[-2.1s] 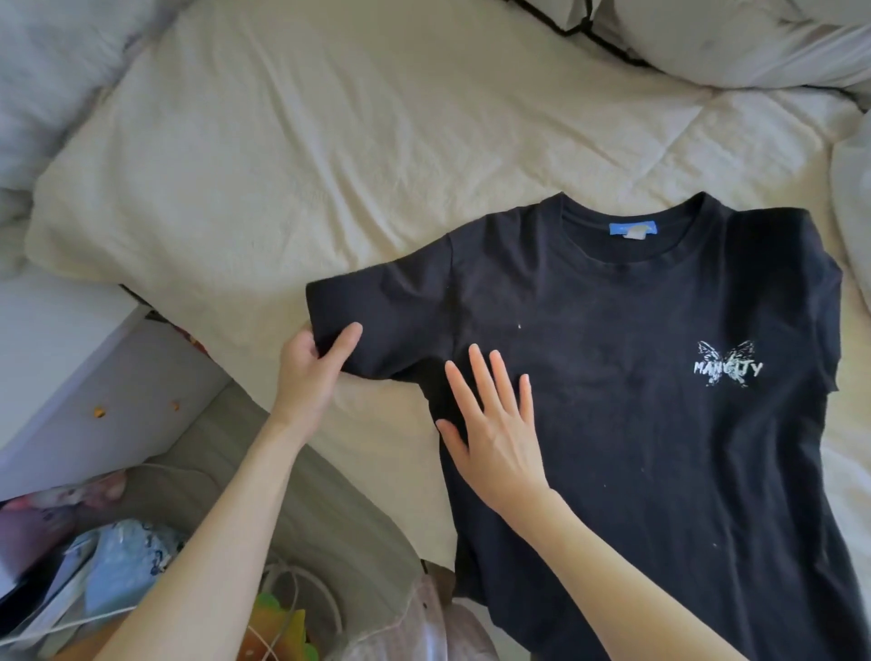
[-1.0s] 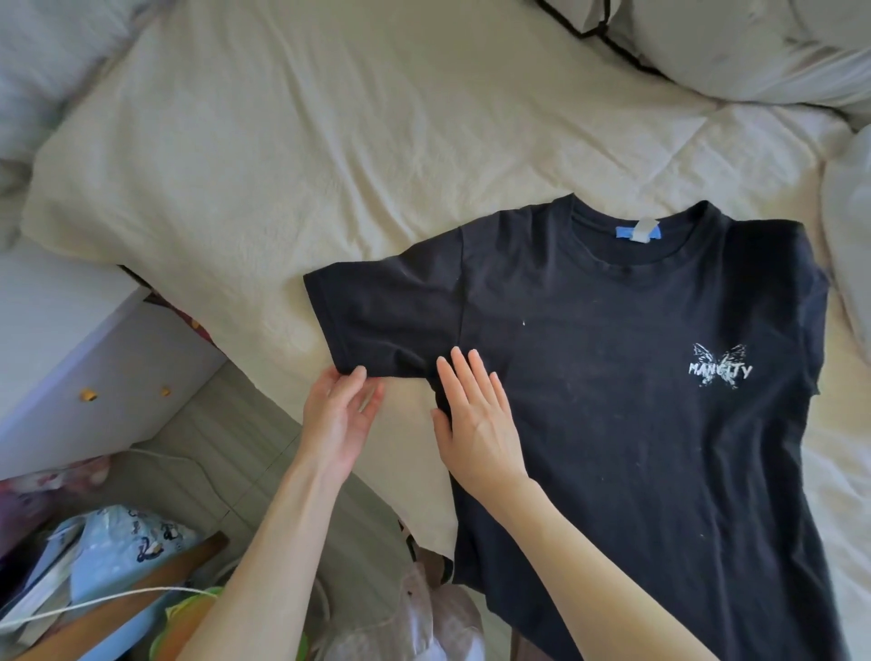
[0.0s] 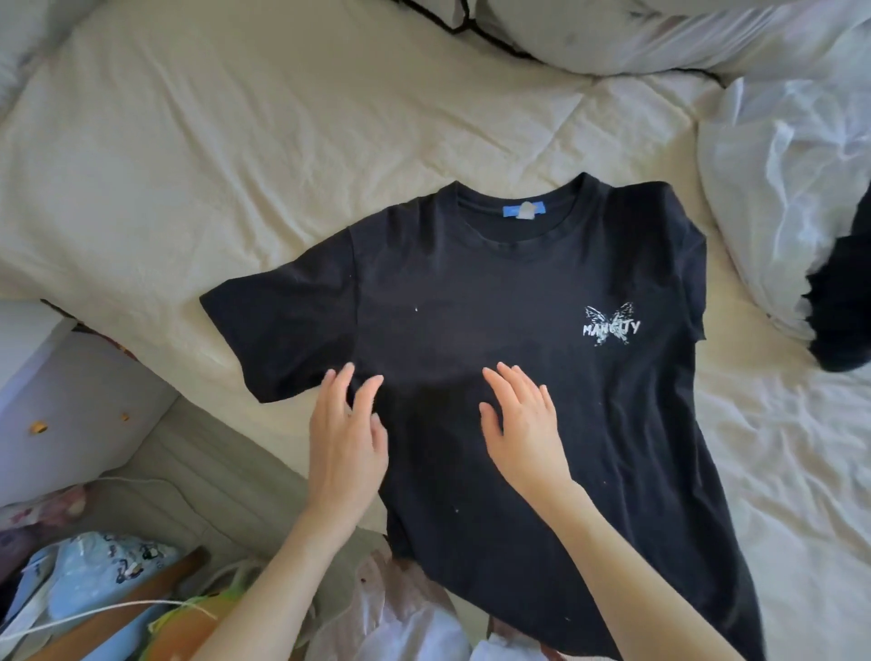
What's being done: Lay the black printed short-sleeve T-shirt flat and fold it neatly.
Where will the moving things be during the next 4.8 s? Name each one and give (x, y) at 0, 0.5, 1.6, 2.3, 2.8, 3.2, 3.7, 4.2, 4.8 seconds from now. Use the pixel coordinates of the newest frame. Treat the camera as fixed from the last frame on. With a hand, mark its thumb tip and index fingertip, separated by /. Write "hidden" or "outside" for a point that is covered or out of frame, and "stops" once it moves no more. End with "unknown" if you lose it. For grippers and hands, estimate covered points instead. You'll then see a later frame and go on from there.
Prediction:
black T-shirt with butterfly print: (538, 395) (537, 401) (563, 403) (578, 393) (581, 385) (574, 384) (562, 395) (551, 407) (541, 411)
left hand: (369, 418)/(373, 379) (544, 420)/(534, 361) (536, 417)/(528, 363) (615, 251)/(590, 228) (685, 211)/(677, 215) (629, 226)/(607, 233) (601, 305)/(611, 270) (515, 495)/(510, 450) (266, 377)/(268, 382)
right hand: (485, 401)/(485, 367) (700, 319)/(682, 351) (785, 301)/(747, 309) (688, 356)/(665, 362) (692, 336)/(676, 329) (642, 350)/(653, 348) (625, 394)/(628, 353) (564, 449)/(563, 403) (355, 407)/(350, 355)

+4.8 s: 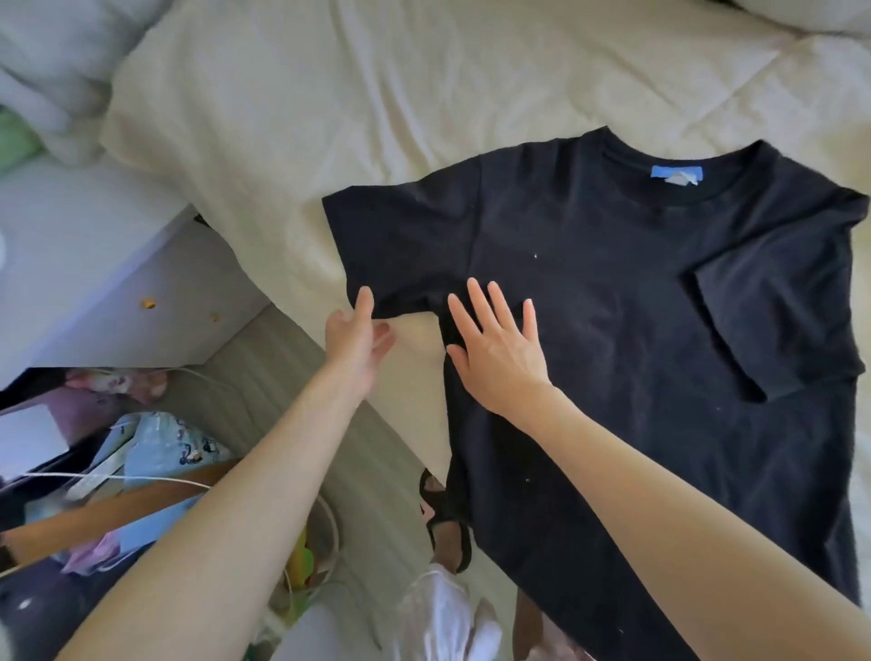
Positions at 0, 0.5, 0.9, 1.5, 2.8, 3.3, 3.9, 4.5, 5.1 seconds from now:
black T-shirt with butterfly print: (653, 395) (640, 397) (641, 389) (622, 375) (625, 388) (629, 388) (630, 390) (632, 425) (635, 450)
left hand: (369, 290)/(365, 301) (409, 251)/(399, 243) (507, 321)/(506, 301) (464, 330)/(463, 339) (553, 332)/(549, 346) (533, 370)/(522, 368) (453, 459)/(450, 460) (405, 602)/(401, 598) (384, 659)/(377, 636)
right hand: (450, 341)/(456, 288) (525, 352)/(512, 339) (631, 240)/(650, 233) (527, 152)/(536, 167) (624, 262)/(623, 268) (655, 284)/(672, 278) (584, 513)/(594, 468) outside/(853, 651) outside

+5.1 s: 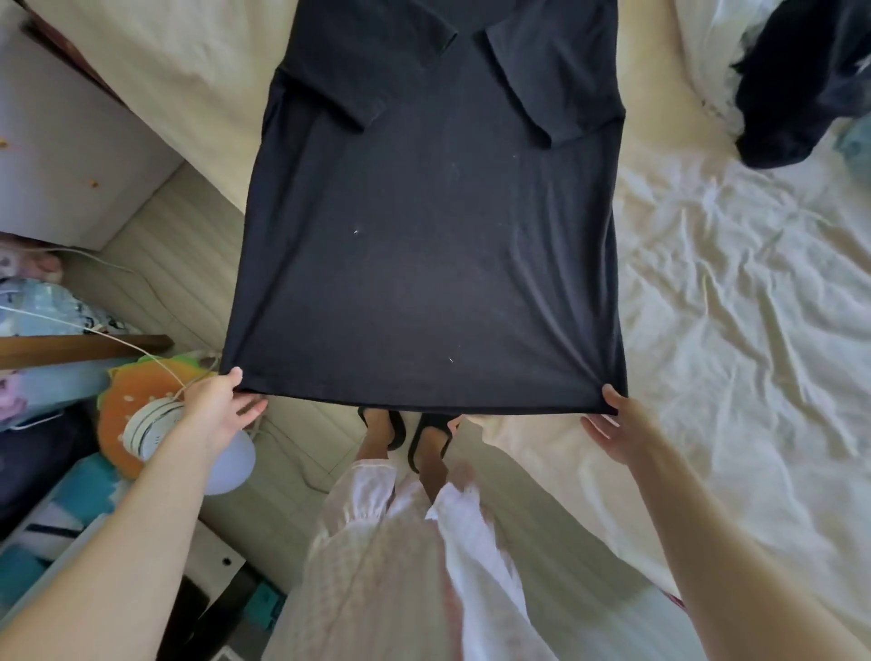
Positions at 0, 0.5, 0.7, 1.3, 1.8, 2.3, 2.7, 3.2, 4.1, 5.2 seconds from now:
black T-shirt with butterfly print: (435, 177) (455, 149) (462, 72) (465, 1) (454, 39) (452, 36) (452, 37) (451, 35) (551, 46) (561, 112)
left hand: (242, 371)/(243, 370) (180, 313)/(196, 300) (145, 164)/(156, 153) outside (394, 46)/(399, 19) (296, 60)/(271, 36) (274, 109)/(281, 107) (281, 92)/(282, 89) (480, 158)/(496, 113) (443, 200)/(487, 164)
right hand: (595, 390)/(597, 396) (680, 340)/(673, 339) (737, 229)/(734, 223) outside (527, 105)/(537, 75) (610, 146)/(600, 171) (615, 163)/(609, 166) (469, 161)/(471, 125) (594, 94)/(591, 100) (605, 208)/(603, 205)

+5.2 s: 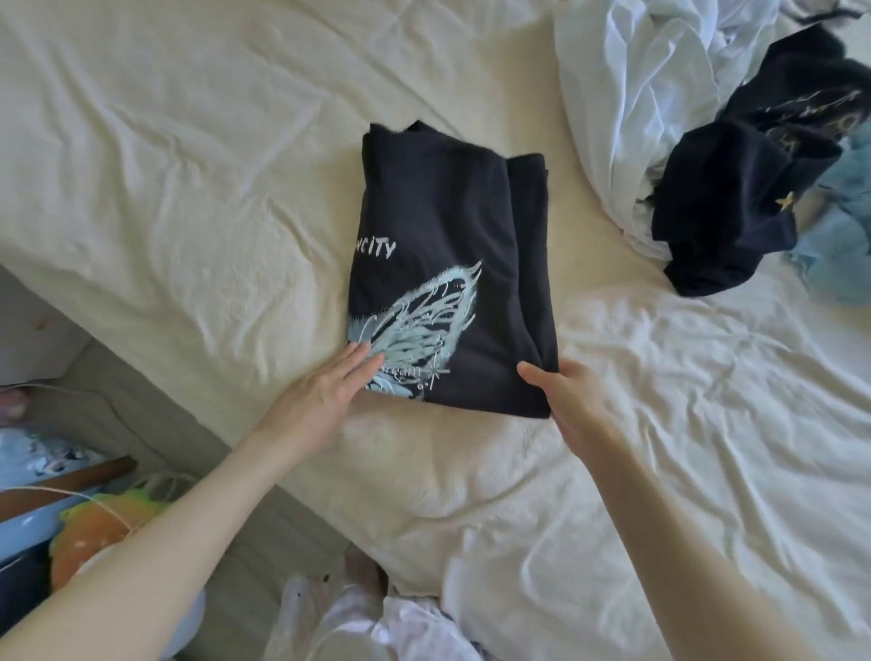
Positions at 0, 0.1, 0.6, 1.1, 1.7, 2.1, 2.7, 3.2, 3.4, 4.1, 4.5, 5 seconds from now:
black T-shirt with butterfly print: (453, 273) (453, 324) (449, 352) (457, 353) (455, 348) (456, 398) (458, 316) (459, 322) (460, 322) (457, 354) (454, 541) outside
left hand: (331, 383)/(377, 338) (337, 430)/(378, 387) (368, 282)/(360, 242) (410, 307)/(404, 262) (365, 442)/(349, 406) (352, 503)/(356, 503) (409, 288)/(406, 259) (447, 313)/(449, 270) (389, 294)/(371, 266) (356, 337)/(364, 332) (331, 494)/(337, 485) outside
right hand: (517, 368)/(517, 359) (519, 426)/(519, 415) (505, 271)/(514, 283) (538, 252)/(537, 251) (510, 448)/(510, 446) (519, 515)/(524, 508) (516, 283)/(523, 260) (482, 320)/(493, 278) (530, 315)/(570, 298) (539, 350)/(544, 343) (565, 607)/(567, 560) outside

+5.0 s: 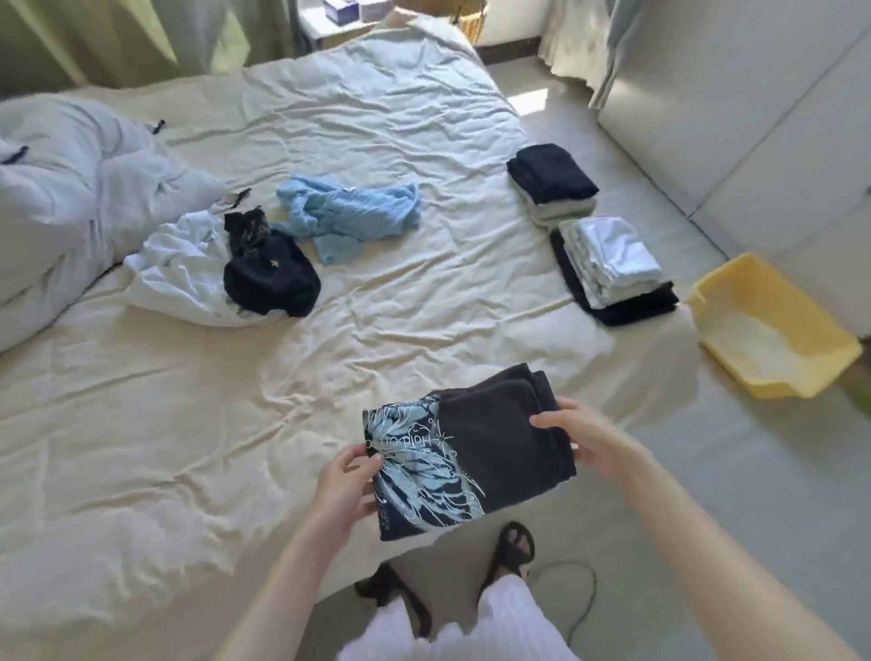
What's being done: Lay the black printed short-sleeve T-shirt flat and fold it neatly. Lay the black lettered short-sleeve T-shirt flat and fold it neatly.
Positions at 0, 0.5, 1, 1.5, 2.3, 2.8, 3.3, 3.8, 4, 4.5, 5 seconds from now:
black T-shirt with butterfly print: (470, 452) (676, 424) (694, 316) (655, 223) (620, 243) (620, 243) (620, 243) (620, 243) hidden hidden hidden
black T-shirt with gold lettering: (268, 266) (268, 266) (268, 266) (268, 266) (268, 266) (268, 266) (268, 266) (268, 266) (268, 266) (268, 266) (230, 259)
left hand: (379, 458)/(381, 455) (610, 424)/(606, 424) (633, 297)/(634, 295) (637, 152)/(632, 154) (629, 250)/(623, 231) (644, 240)/(621, 217) (480, 348)/(441, 321) (304, 403)/(262, 375) (272, 384)/(239, 359) (255, 371)/(235, 355) (226, 350)/(198, 333)
right hand: (531, 425)/(521, 410) (751, 395)/(738, 381) (762, 296)/(748, 290) (692, 241)/(687, 239) (658, 266)/(650, 245) (668, 229)/(656, 205) (541, 285)/(520, 245) (383, 309)/(363, 272) (330, 294)/(316, 268) (258, 292)/(250, 261) (233, 252)/(223, 256)

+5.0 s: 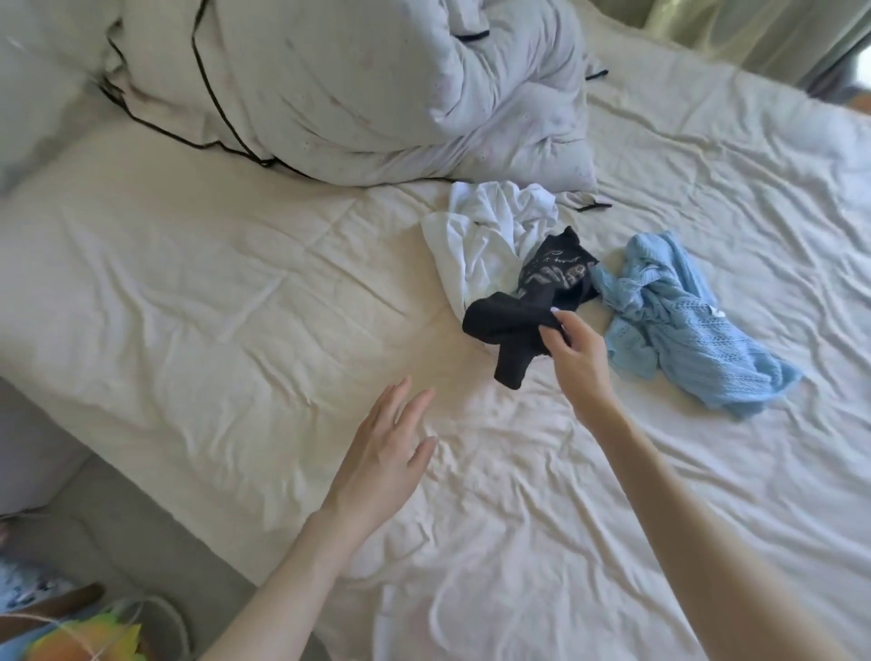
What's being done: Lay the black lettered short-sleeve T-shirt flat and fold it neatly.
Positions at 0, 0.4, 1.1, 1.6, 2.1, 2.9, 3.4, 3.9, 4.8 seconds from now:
black T-shirt with gold lettering: (531, 303) (460, 429) (178, 606) (149, 478) (208, 414) (188, 392) outside (193, 600) (222, 593)
left hand: (433, 429)/(431, 378) (415, 546)/(377, 424) outside unknown
right hand: (545, 323)/(533, 321) (501, 292)/(468, 294) outside outside outside outside outside unknown

